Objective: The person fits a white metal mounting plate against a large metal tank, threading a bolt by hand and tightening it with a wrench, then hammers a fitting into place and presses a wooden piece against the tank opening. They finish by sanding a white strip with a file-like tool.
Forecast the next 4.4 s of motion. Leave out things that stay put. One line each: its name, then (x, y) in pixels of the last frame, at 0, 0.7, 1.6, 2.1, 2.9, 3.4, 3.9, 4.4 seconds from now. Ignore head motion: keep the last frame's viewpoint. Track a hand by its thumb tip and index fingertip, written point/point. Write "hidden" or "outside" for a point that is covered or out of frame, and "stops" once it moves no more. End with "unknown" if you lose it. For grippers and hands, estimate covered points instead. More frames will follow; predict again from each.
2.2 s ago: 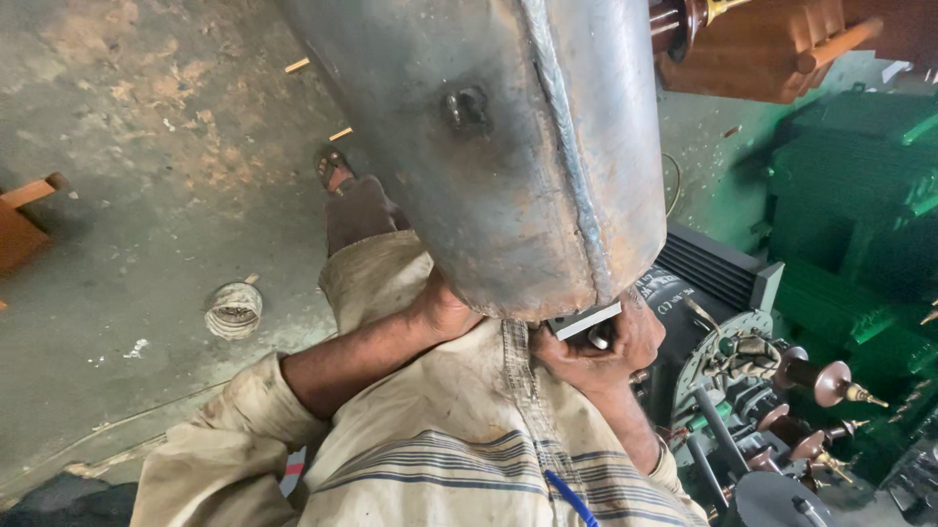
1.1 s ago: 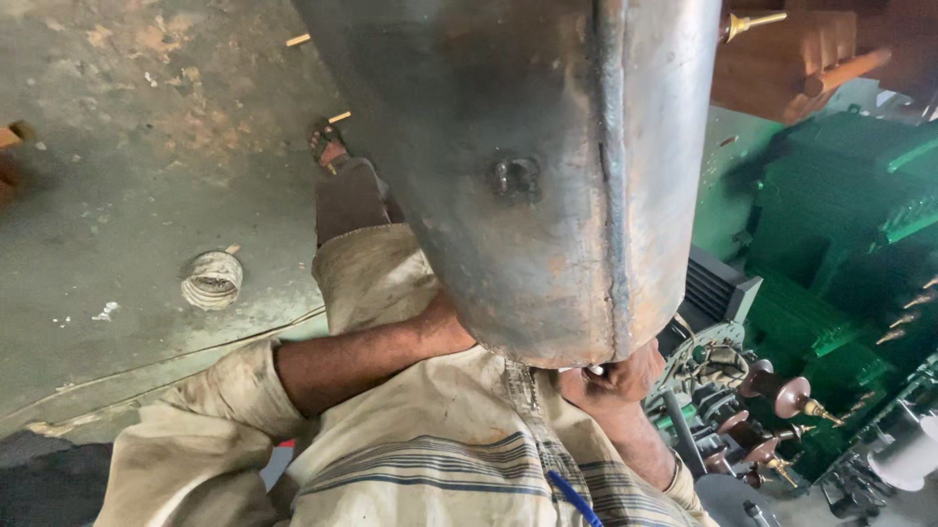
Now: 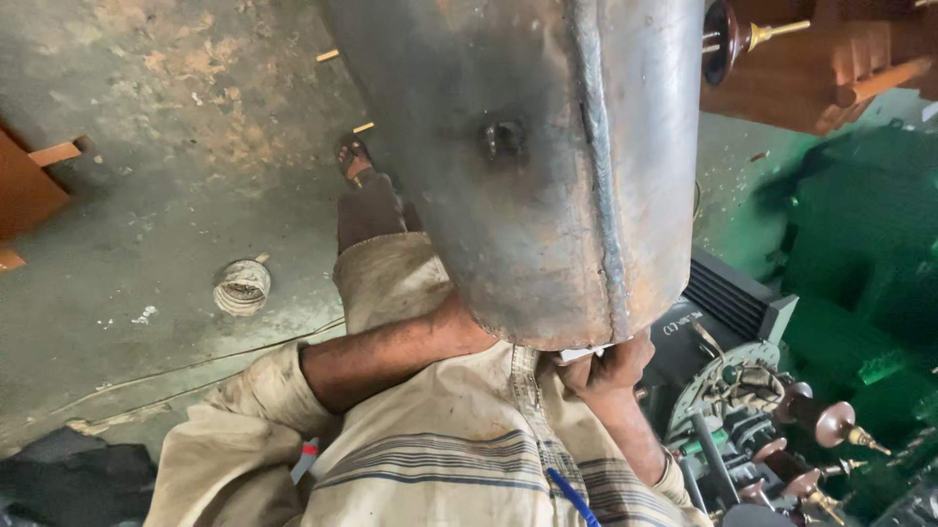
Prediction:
white slotted metal plate: (583, 353) (546, 322) (561, 263) (556, 253) (503, 260) (481, 227) (529, 319) (634, 156)
steel ring wrench: (577, 344) (556, 336) (608, 295) (588, 278) (604, 118) (586, 121) stops
left hand: (536, 303)/(546, 279) (511, 297)/(526, 269) (524, 211)/(537, 200) (526, 211)/(549, 205) (551, 261)/(517, 233) (528, 198)/(492, 206) (524, 202)/(485, 187) (510, 252)/(462, 231)
right hand: (566, 333)/(608, 294) (550, 333)/(586, 279) (649, 371)/(642, 335) (649, 286)/(642, 266) outside (586, 278)/(598, 225) (561, 354)/(572, 328) (622, 184)/(634, 174)

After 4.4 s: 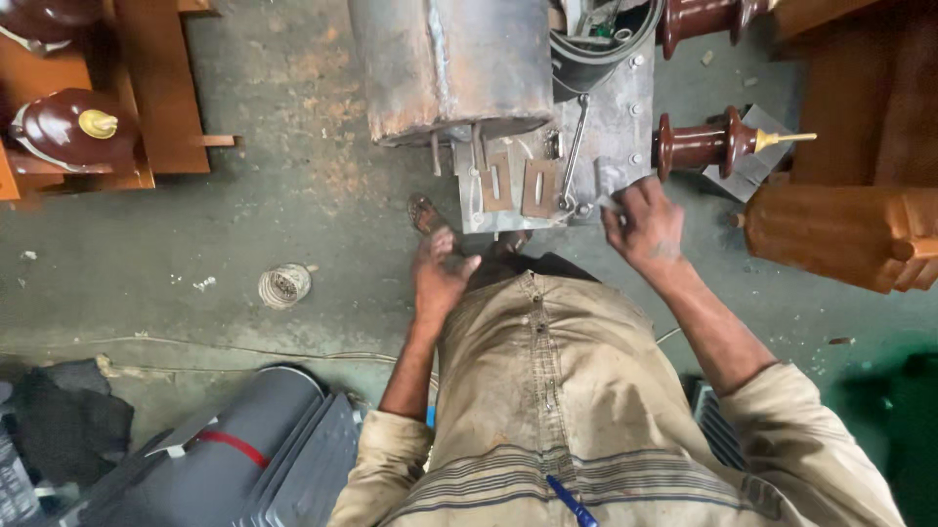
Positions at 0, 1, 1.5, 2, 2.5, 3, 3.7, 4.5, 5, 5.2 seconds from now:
white slotted metal plate: (613, 184) (608, 166) stops
brown slotted cork gasket: (495, 181) (496, 185) (482, 180) (473, 181) (468, 193) (467, 179) (463, 171) (449, 163) (409, 215) (395, 232)
left hand: (488, 252)/(451, 217) (420, 226)/(407, 206) (457, 205)/(440, 168) (455, 191)/(446, 172) (443, 204)/(444, 185) (433, 196)/(443, 179) (429, 182)/(437, 164) (451, 192)/(447, 169) (416, 214)/(432, 200) (414, 224)/(423, 212)
right hand: (599, 208)/(607, 196) (483, 172)/(509, 143) (495, 188)/(511, 175) (499, 182)/(525, 176) (496, 194)/(504, 179) (477, 196)/(498, 183) (462, 191)/(461, 190) (476, 189)/(492, 181) (462, 207)/(478, 192) (456, 205)/(474, 190)

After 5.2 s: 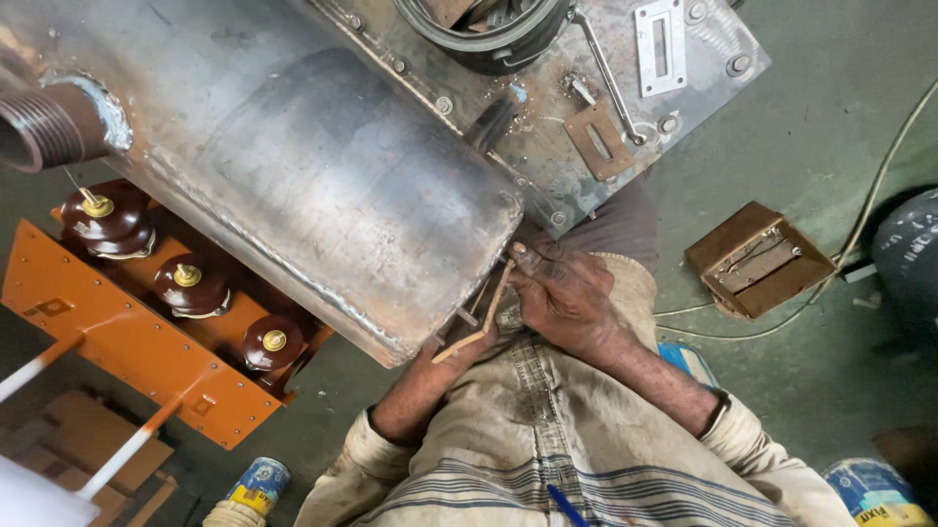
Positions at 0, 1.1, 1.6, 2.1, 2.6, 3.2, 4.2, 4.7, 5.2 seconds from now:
brown slotted cork gasket: (482, 322) (425, 272) (421, 279) (436, 261) (455, 268) (463, 261) (478, 284) (486, 254) (508, 257)
left hand: (499, 278)/(499, 262) (459, 261)/(445, 250) (456, 265)/(441, 255) (464, 266)/(453, 249) (455, 275)/(446, 260) (451, 269)/(439, 255) (502, 238)/(373, 329) (482, 255)/(353, 289) (497, 251)/(367, 288)
right hand: (514, 266)/(517, 248) (489, 241)/(485, 224) (490, 245)/(483, 224) (489, 256)/(496, 221) (490, 278)/(488, 272) (491, 256)/(501, 258) (522, 216)/(514, 212) (519, 245)/(503, 216) (520, 218)/(508, 210)

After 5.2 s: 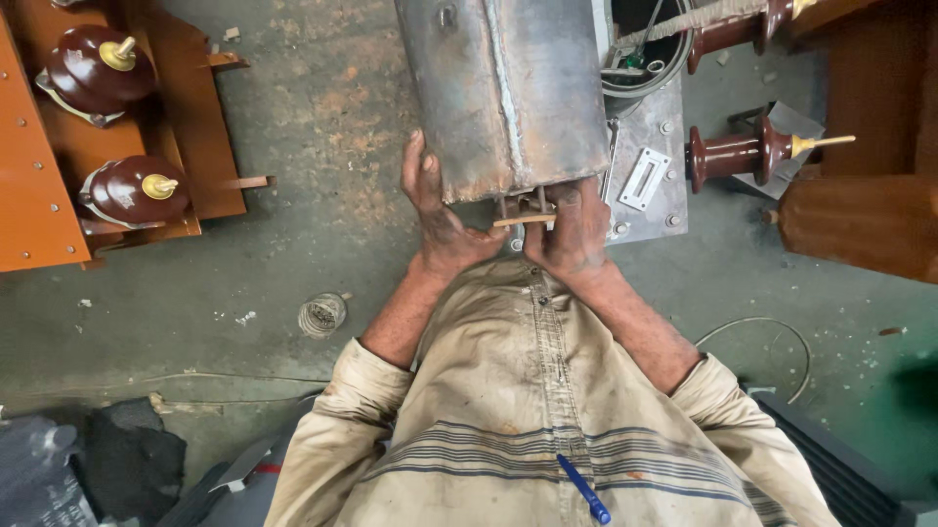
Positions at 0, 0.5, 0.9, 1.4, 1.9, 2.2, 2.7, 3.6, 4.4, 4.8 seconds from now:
brown slotted cork gasket: (523, 220) (520, 211) (523, 221) (529, 227) (532, 214) (537, 216) (524, 233) (535, 214) (516, 192) (506, 181)
left hand: (514, 213)/(427, 162) (539, 220)/(477, 160) (531, 216)/(479, 159) (543, 222)/(489, 175) (511, 238)/(496, 164) (508, 231)/(502, 174) (512, 221)/(509, 188) (530, 208)/(512, 149) (517, 188)/(502, 120) (471, 203)/(447, 127)
right hand: (535, 206)/(545, 188) (558, 205)/(564, 194) (562, 221)/(554, 199) (577, 222)/(572, 207) (545, 226)/(566, 195) (543, 223)/(574, 202) (556, 232)/(579, 230) (566, 215)/(567, 213) (536, 191)/(553, 202) (517, 200)/(586, 168)

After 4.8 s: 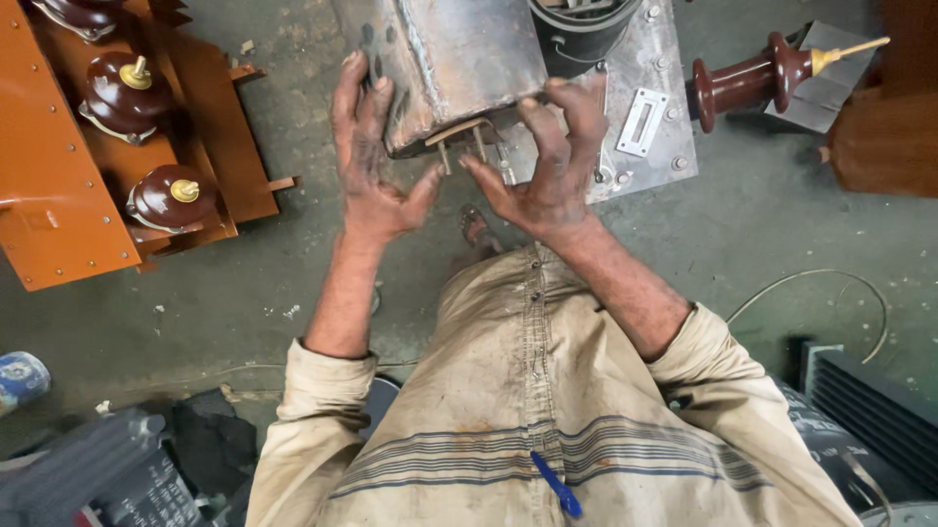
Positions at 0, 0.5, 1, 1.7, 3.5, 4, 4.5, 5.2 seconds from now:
brown slotted cork gasket: (457, 130) (461, 131) (455, 135) (456, 129) (458, 115) (464, 105) (471, 96) (444, 122)
left hand: (433, 159)/(385, 82) (458, 144)/(393, 90) (489, 147)/(376, 127) (483, 132)/(377, 125) (480, 109)/(368, 74) unknown
right hand: (479, 151)/(528, 103) (483, 134)/(522, 62) (510, 144)/(551, 65) (508, 129)/(553, 60) (466, 120)/(564, 39) unknown

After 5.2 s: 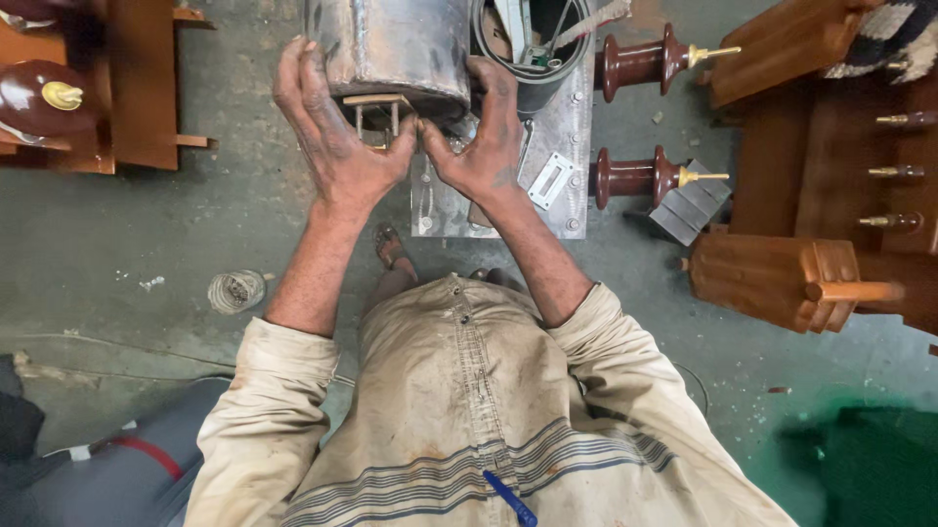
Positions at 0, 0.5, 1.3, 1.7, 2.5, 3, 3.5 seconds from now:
brown slotted cork gasket: (374, 101) (382, 99) (400, 118) hidden hidden hidden hidden
long white strip: (516, 29) (516, 29) (516, 29) (516, 29) (517, 22) (568, 42) (530, 108)
file-like blade with white wrapped handle: hidden hidden (511, 4) (511, 4) (562, 5) (626, 14) outside
left hand: (411, 120)/(311, 58) (401, 132)/(318, 43) (380, 125)/(330, 59) (332, 185)/(320, 165) (427, 254)/(411, 253) (544, 151)/(506, 117) (503, 132)/(506, 134)
right hand: (423, 116)/(477, 50) (433, 116)/(474, 51) (427, 133)/(467, 78) (532, 159)/(546, 148) outside outside outside

